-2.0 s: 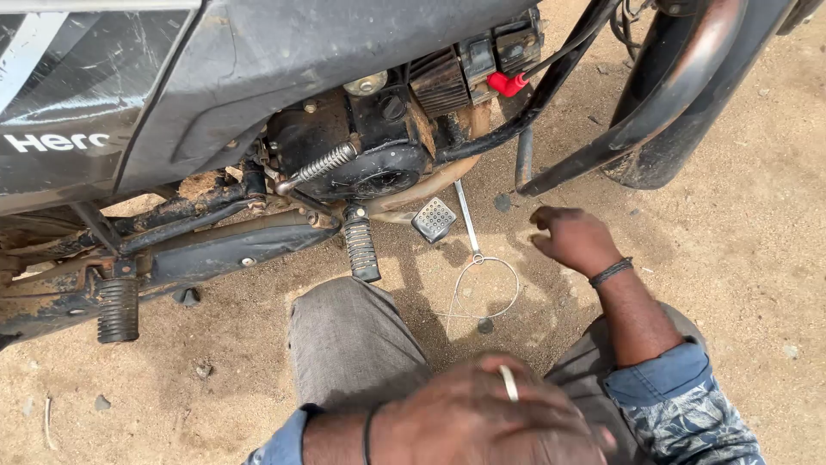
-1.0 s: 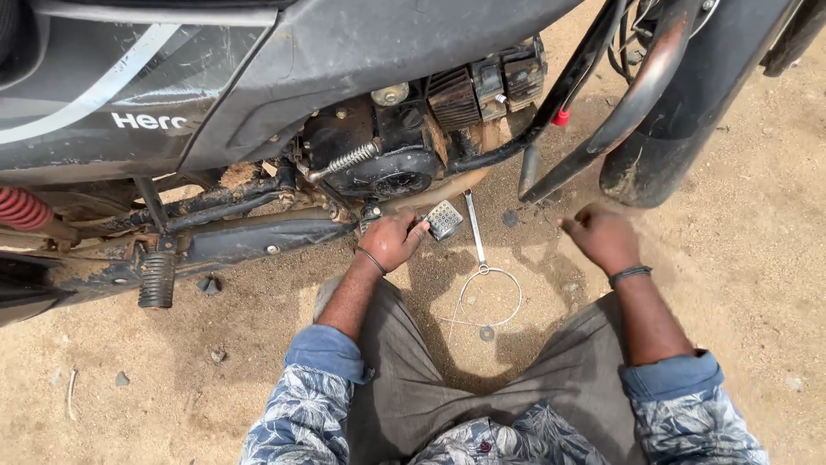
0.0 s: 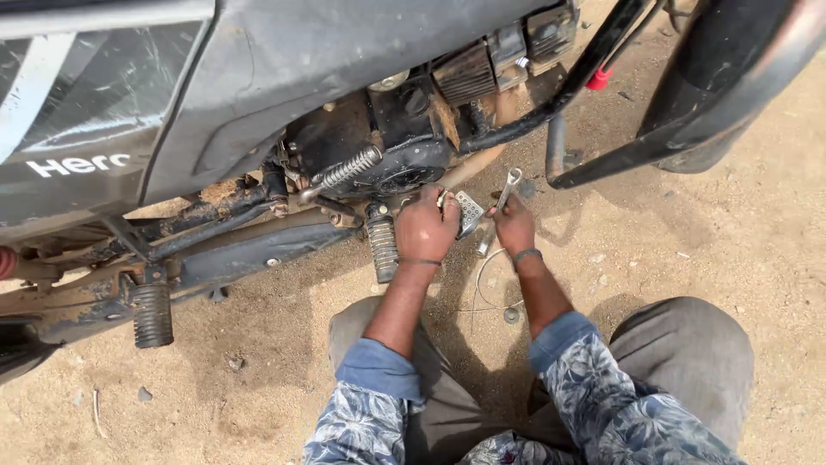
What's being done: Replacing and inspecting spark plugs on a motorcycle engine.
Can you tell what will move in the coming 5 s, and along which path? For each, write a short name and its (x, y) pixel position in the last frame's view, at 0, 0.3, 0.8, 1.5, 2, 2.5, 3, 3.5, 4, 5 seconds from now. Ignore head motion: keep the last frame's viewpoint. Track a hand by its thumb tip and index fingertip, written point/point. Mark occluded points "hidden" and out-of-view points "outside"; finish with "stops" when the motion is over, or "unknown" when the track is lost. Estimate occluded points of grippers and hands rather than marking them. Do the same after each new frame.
silver ring spanner: (498, 211) (510, 212) (478, 150) (460, 134) (477, 123) (496, 139) (471, 132) (483, 137) (470, 227) hidden
white spark plug with shiny threads: (443, 198) hidden hidden hidden hidden hidden (452, 190) (450, 186) (449, 182) (466, 180)
left hand: (456, 202)/(444, 192) (475, 198)/(466, 189) (467, 213)/(456, 200) (458, 203)/(449, 189) (470, 198)/(463, 200) (466, 196)/(457, 186) (460, 185)/(455, 186) (459, 182)/(456, 182) (458, 178)/(457, 180) (474, 176)/(466, 176)
right hand: (491, 209)/(494, 196) (496, 206)/(496, 187) (496, 122)/(472, 125) (424, 164)/(451, 126) (453, 180)/(478, 152) (500, 129)/(501, 132) (505, 105)/(485, 111) (487, 106)/(477, 119) (513, 89)/(526, 76) (536, 41)/(529, 54)

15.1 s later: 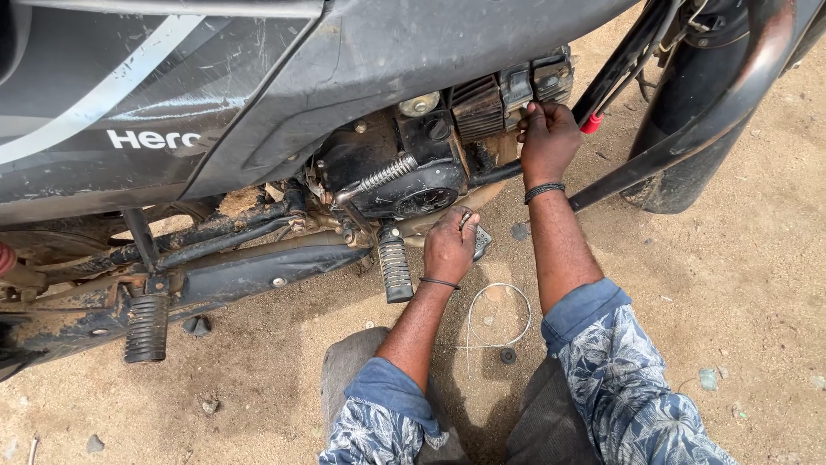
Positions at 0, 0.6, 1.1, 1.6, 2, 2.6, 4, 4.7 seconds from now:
white spark plug with dark tip: (528, 110) (527, 108) (526, 107) (525, 110) (524, 112) (527, 108) (491, 191) (379, 143)
right hand: (534, 103)/(531, 109) (532, 103)/(534, 107) (529, 104)/(529, 113) (531, 105)/(537, 109) (530, 107)/(533, 109) (533, 103)/(538, 110) (554, 195)/(533, 186) (425, 155)/(434, 147)

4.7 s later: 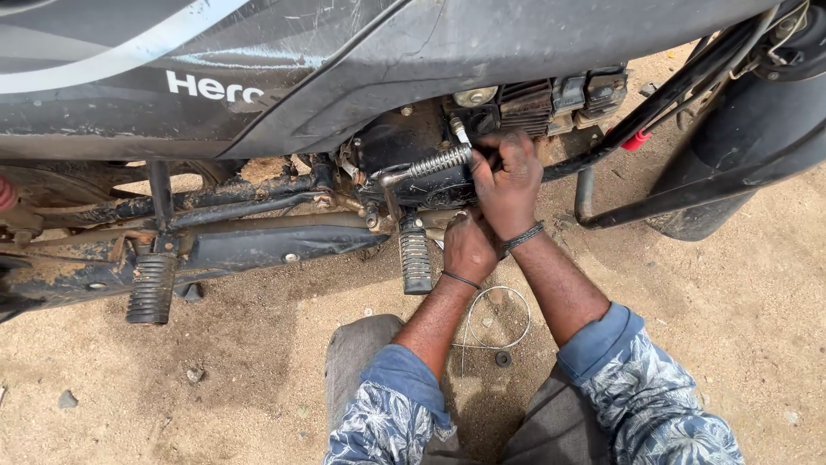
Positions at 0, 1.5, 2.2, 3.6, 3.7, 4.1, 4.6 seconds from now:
white spark plug with shiny threads: hidden (470, 233) (472, 249) hidden hidden (546, 171) (568, 136)
left hand: (502, 230)/(494, 218) (405, 190)/(481, 162) (382, 204)/(461, 151) (465, 248)/(506, 172) (481, 249)/(505, 169) (517, 255)/(508, 212) (509, 268)/(498, 230)
right hand: (473, 152)/(485, 146) (474, 238)/(478, 229) (474, 255)/(476, 249) (468, 279)/(472, 272) (473, 277)/(479, 272) (551, 175)/(553, 171) (573, 149)/(581, 140)

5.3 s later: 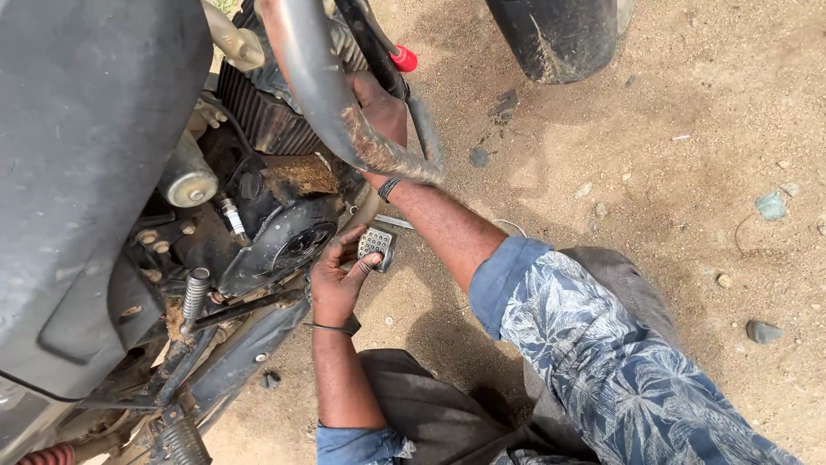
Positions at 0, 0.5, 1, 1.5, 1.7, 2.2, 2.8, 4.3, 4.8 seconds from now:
white spark plug with shiny threads: (334, 85) (335, 80) (349, 83) (326, 84) (319, 87) (307, 86) (282, 86) (271, 91) (273, 87)
left hand: (380, 258)/(364, 229) (397, 263)/(367, 229) (391, 274)/(363, 234) (383, 275)/(355, 238) (381, 276)/(355, 240) (378, 276)/(353, 238) (366, 274)/(341, 232) (356, 268)/(325, 226) (353, 270)/(324, 227)
right hand: (324, 101)/(339, 88) (348, 83)/(343, 69) (360, 96)/(363, 82) (340, 95)/(338, 76) (335, 98)/(331, 79) (324, 95)/(317, 80) (309, 109)/(303, 84) (286, 90)/(271, 89) (279, 84)/(283, 90)

